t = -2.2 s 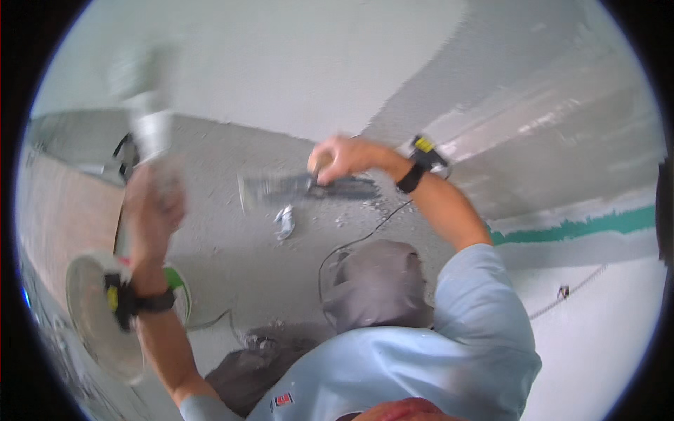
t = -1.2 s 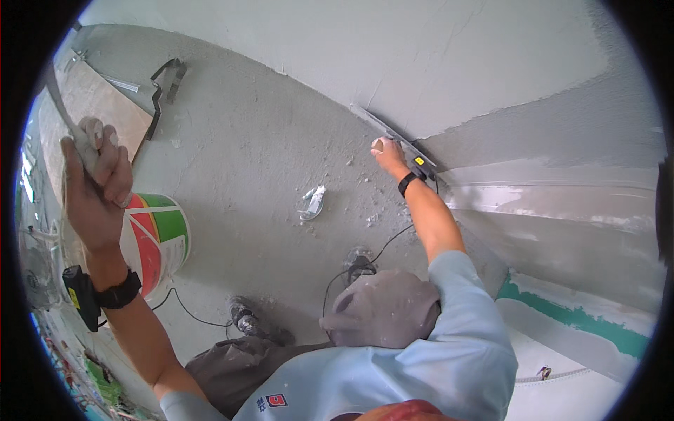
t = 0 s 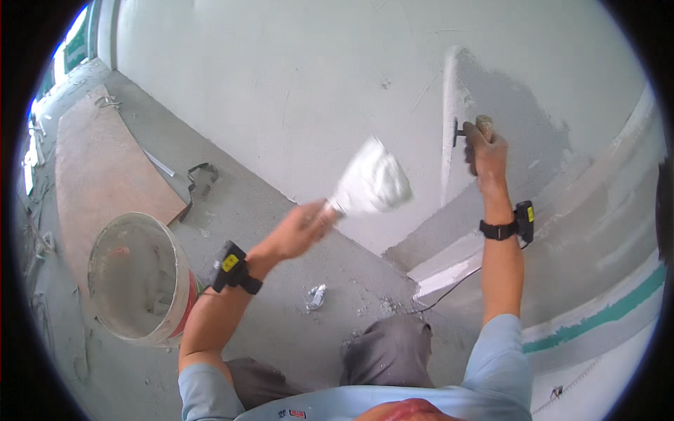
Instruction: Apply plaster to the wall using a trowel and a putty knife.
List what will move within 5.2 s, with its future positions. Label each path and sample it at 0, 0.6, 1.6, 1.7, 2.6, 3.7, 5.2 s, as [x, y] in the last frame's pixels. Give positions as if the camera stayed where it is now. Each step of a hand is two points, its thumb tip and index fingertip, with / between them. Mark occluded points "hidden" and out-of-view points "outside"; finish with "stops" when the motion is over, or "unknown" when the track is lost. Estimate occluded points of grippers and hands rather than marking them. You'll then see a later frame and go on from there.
rectangular steel trowel with wooden handle: [453, 132] [441, 128] [348, 204] [344, 233] [440, 34] [367, 111] [297, 214]
plaster-coated putty knife: [363, 186] [272, 108] [235, 118] [233, 112] [212, 132] [282, 146] [162, 269]
left hand: [332, 211]/[337, 207] [257, 144]/[269, 161] [220, 147]/[237, 161] [220, 142]/[236, 161] [207, 157]/[223, 169] [263, 178]/[274, 191] [168, 288]/[160, 291]
right hand: [466, 128]/[466, 136] [456, 127]/[458, 130] [354, 202]/[352, 203] [354, 231]/[355, 225] [444, 15]/[451, 11] [388, 113]/[362, 107] [305, 215]/[310, 220]

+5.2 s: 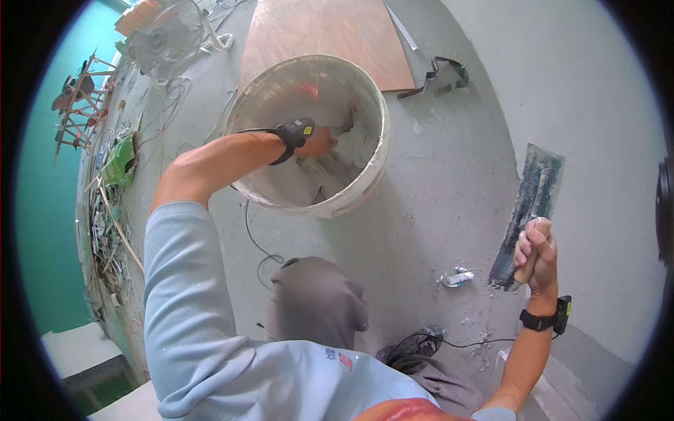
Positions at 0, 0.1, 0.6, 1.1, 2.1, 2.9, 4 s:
rectangular steel trowel with wooden handle: [528, 216] [520, 210] [513, 179] [346, 172] [515, 248] [509, 303] hidden
plaster-coated putty knife: [341, 126] [339, 130] [325, 108] [368, 46] [464, 0] [538, 65] [602, 116]
left hand: [333, 149]/[322, 145] [330, 147]/[318, 146] [290, 111]/[281, 121] [300, 108]/[316, 82] [427, 41]/[424, 15] [506, 106]/[481, 108] [562, 162]/[551, 157]
right hand: [535, 228]/[531, 234] [532, 222]/[527, 227] [490, 229]/[489, 215] [358, 169]/[356, 141] [508, 267]/[509, 260] [495, 307]/[504, 298] unknown

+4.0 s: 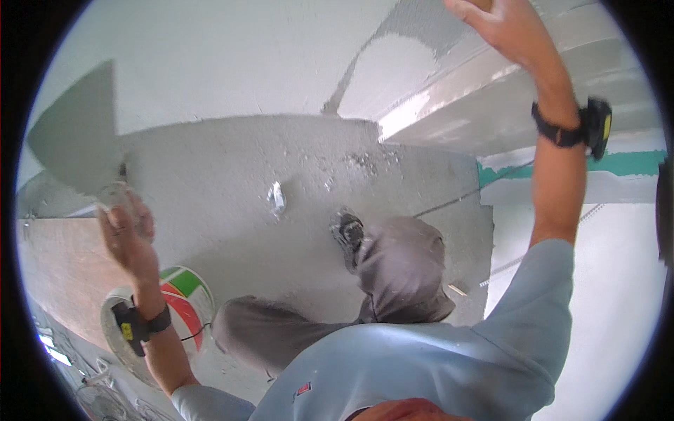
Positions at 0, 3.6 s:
right hand: [458, 1]/outside [354, 87]/[352, 89]

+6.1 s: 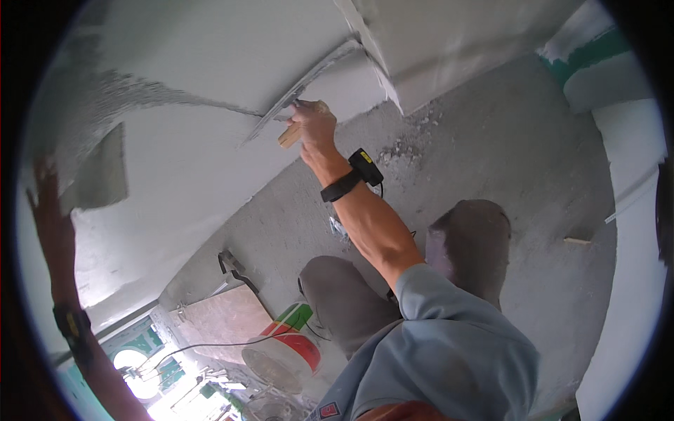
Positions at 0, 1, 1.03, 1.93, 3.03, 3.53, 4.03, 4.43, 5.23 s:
rectangular steel trowel with wooden handle: [298, 89] hidden hidden hidden [284, 263] hidden outside [243, 99] hidden
plaster-coated putty knife: [97, 177] [148, 328] [149, 330] [200, 270] [192, 225] [185, 238] [188, 242] [219, 226] [151, 296]
left hand: [48, 204]/[53, 165] [145, 365]/[111, 340] [148, 367]/[114, 343] [216, 320]/[250, 298] [210, 271]/[195, 261] [210, 261]/[203, 251] [215, 267]/[208, 257] [241, 274]/[252, 252] [173, 313]/[185, 298]

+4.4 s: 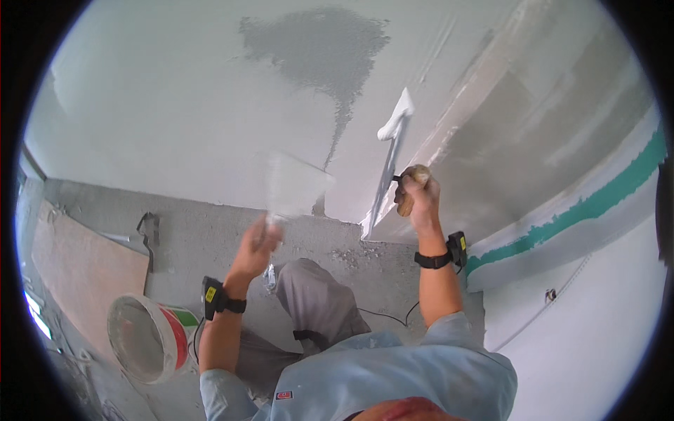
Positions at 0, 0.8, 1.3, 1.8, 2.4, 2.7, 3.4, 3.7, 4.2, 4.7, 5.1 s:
rectangular steel trowel with wooden handle: [392, 168] outside outside [359, 148] [340, 157] [329, 91] [209, 242] [212, 238] [223, 229] [185, 219] [166, 264]
plaster-coated putty knife: [292, 192] [173, 164] [170, 161] [158, 176] [207, 168] [224, 171] [109, 344] [155, 332] [165, 327] [99, 313] [98, 241]
left hand: [275, 227]/[281, 224] [176, 197]/[194, 201] [174, 193]/[191, 201] [165, 206]/[181, 213] [198, 195]/[210, 197] [210, 201]/[225, 212] [106, 360]/[109, 374] [145, 343]/[145, 345] [147, 326]/[147, 330] [97, 340]/[106, 351] [108, 296]/[106, 280]
right hand: [407, 178]/[404, 179] outside outside [364, 159]/[367, 155] [347, 159]/[340, 158] [325, 80]/[314, 77] [210, 228]/[209, 230] [217, 231]/[218, 231] [228, 223]/[232, 221] [201, 203]/[197, 215] [177, 269]/[158, 263]

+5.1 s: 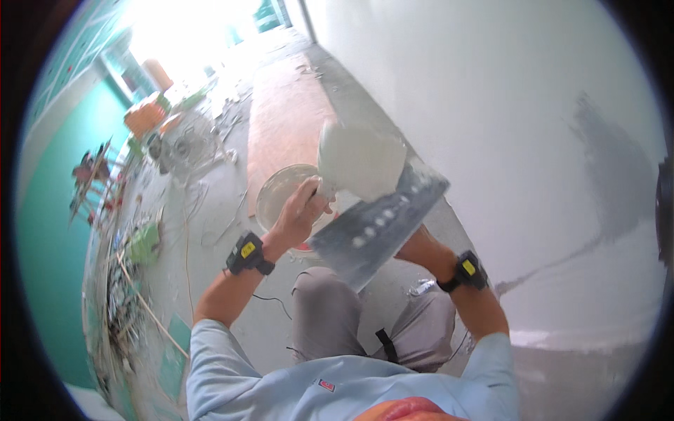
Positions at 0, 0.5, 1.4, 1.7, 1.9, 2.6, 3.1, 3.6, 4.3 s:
rectangular steel trowel with wooden handle: [379, 223] [442, 265] [573, 229] [495, 309] [481, 312] [509, 299] [599, 254] hidden [637, 260]
plaster-coated putty knife: [353, 163] [419, 228] [431, 205] [420, 197] [398, 188] [399, 190] [439, 215] [436, 223] [519, 291]
left hand: [323, 197]/[331, 187] [375, 225]/[397, 206] [419, 220]/[416, 236] [408, 213]/[412, 229] [390, 211]/[393, 225] [389, 209]/[396, 223] [427, 226]/[425, 240] [422, 232]/[419, 244] [489, 269]/[479, 283]
right hand: [382, 233]/[376, 217] [433, 272]/[435, 236] [547, 239]/[560, 236] [485, 310]/[493, 302] [469, 313]/[477, 309] [489, 302]/[496, 301] [577, 280]/[586, 280] unknown

